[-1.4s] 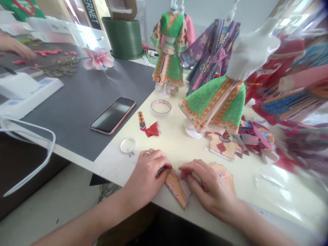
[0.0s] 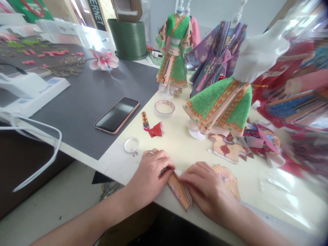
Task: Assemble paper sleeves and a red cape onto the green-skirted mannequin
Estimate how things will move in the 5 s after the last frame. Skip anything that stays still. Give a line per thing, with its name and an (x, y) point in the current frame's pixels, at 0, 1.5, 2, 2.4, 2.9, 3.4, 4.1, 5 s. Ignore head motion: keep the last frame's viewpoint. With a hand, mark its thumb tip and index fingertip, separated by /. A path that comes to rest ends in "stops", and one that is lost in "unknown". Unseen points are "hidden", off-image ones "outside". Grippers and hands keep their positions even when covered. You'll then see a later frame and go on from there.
peach floral paper sleeve: (179, 189) (178, 190) (179, 190) (180, 192) (178, 188) (179, 187) (187, 187) (197, 193)
left hand: (172, 168)/(174, 173) (169, 169)/(172, 177) (167, 172)/(172, 180) (168, 179)/(177, 177) (168, 191)/(176, 176) (163, 187)/(172, 166) (174, 179)/(170, 184) (176, 180)/(176, 182)
right hand: (187, 182)/(182, 187) (186, 183)/(177, 185) (186, 184)/(178, 187) (186, 185)/(179, 187) (189, 186)/(181, 187) (197, 180)/(189, 174) (212, 183)/(206, 186) (223, 204)/(213, 206)

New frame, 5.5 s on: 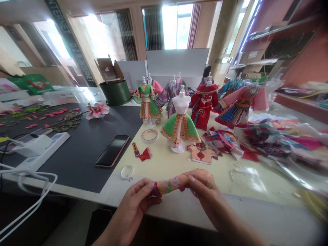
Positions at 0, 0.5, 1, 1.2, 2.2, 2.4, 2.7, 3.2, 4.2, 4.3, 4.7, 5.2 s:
peach floral paper sleeve: (170, 185) (170, 185) (171, 185) (172, 183) (170, 184) (170, 185) (169, 186) (171, 186) (168, 182) (166, 178) (156, 171) (156, 170)
peach floral paper sleeve: (204, 174) (204, 174) (204, 174) (204, 174) (204, 174) (204, 174) (204, 174) (204, 174) (204, 174) (204, 174) (204, 174) (206, 182)
left hand: (156, 180)/(158, 186) (155, 181)/(158, 189) (156, 182)/(163, 188) (160, 187)/(163, 187) (155, 193)/(151, 198) (154, 195)/(150, 202) (155, 190)/(152, 183) (159, 186)/(158, 188) (154, 181)/(161, 172) (152, 177)/(158, 168) (150, 173)/(144, 163) (174, 191)/(180, 182)
right hand: (187, 175)/(180, 185) (184, 178)/(183, 186) (184, 173)/(180, 177) (183, 173)/(179, 177) (185, 175)/(181, 182) (184, 175)/(180, 182) (183, 176)/(179, 183) (184, 174)/(181, 182) (182, 169)/(179, 173) (180, 166)/(177, 169) (189, 163)/(187, 163) (203, 172)/(198, 170)

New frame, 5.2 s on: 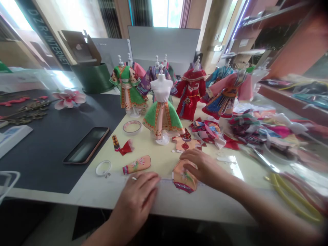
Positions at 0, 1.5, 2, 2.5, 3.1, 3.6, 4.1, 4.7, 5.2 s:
peach floral paper sleeve: (185, 176) (170, 186) (166, 185) (166, 182) (166, 181) (169, 180) (172, 180) (171, 183) (171, 183)
left hand: (152, 186)/(160, 177) (175, 173)/(173, 174) (169, 173)/(169, 175) (167, 172)/(167, 178) (167, 172)/(166, 178) (165, 168)/(165, 172) (163, 172)/(167, 174) (163, 172)/(165, 177) (162, 172)/(164, 179)
right hand: (186, 164)/(181, 163) (184, 173)/(184, 173) (172, 169)/(175, 174) (170, 174)/(172, 178) (172, 174)/(171, 178) (171, 171)/(172, 175) (169, 171)/(170, 176) (170, 174)/(168, 177) (169, 172)/(169, 176)

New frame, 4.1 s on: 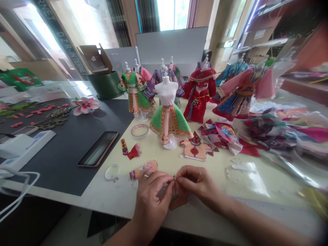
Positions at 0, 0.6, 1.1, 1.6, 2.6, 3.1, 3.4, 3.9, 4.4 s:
peach floral paper sleeve: (178, 195) (178, 197) (177, 197) (178, 191) (182, 202) (188, 187) (189, 198) (185, 194) (185, 192)
left hand: (170, 180)/(174, 183) (169, 180)/(172, 186) (169, 180)/(172, 188) (167, 177)/(168, 185) (177, 185)/(179, 182) (179, 182)/(183, 187) (180, 202)/(185, 205) (178, 194)/(181, 181) (180, 187)/(183, 177)
right hand: (177, 179)/(177, 185) (178, 182)/(175, 186) (176, 180)/(177, 185) (178, 175)/(180, 180) (184, 183)/(184, 185) (199, 181)/(195, 185) (201, 205)/(197, 207) (195, 193)/(199, 204) (196, 189)/(200, 201)

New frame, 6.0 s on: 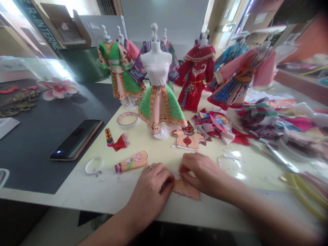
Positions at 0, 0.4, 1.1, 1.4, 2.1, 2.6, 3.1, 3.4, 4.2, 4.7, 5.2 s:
left hand: (171, 180)/(172, 185) (171, 180)/(171, 183) (170, 180)/(173, 177) (170, 180)/(173, 173) (172, 180)/(173, 183) (172, 180)/(172, 184) (171, 180)/(173, 182) (171, 180)/(173, 183) (171, 180)/(174, 180) (173, 179)/(175, 182) (172, 180)/(175, 182)
right hand: (186, 171)/(186, 175) (188, 172)/(185, 175) (187, 174)/(183, 175) (185, 177)/(185, 178) (181, 180)/(185, 182) stops

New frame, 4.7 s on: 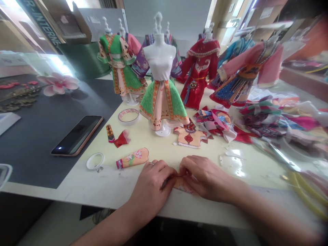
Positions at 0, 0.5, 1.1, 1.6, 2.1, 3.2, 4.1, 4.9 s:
peach floral paper sleeve: (181, 184) (181, 183) (183, 185) (186, 185) (187, 184) (184, 179) (170, 216) (195, 192)
left hand: (174, 176)/(177, 179) (173, 176)/(177, 179) (173, 177)/(176, 179) (174, 177)/(176, 180) (174, 178)/(175, 182) (156, 161)/(175, 168) (173, 196)/(165, 197) (201, 159)/(199, 180)
right hand: (183, 176)/(185, 178) (183, 177)/(184, 177) (183, 169)/(186, 172) (189, 170)/(184, 167) (197, 167)/(193, 166) (201, 176)/(203, 180) (174, 210)/(172, 183) (214, 142)/(207, 134)

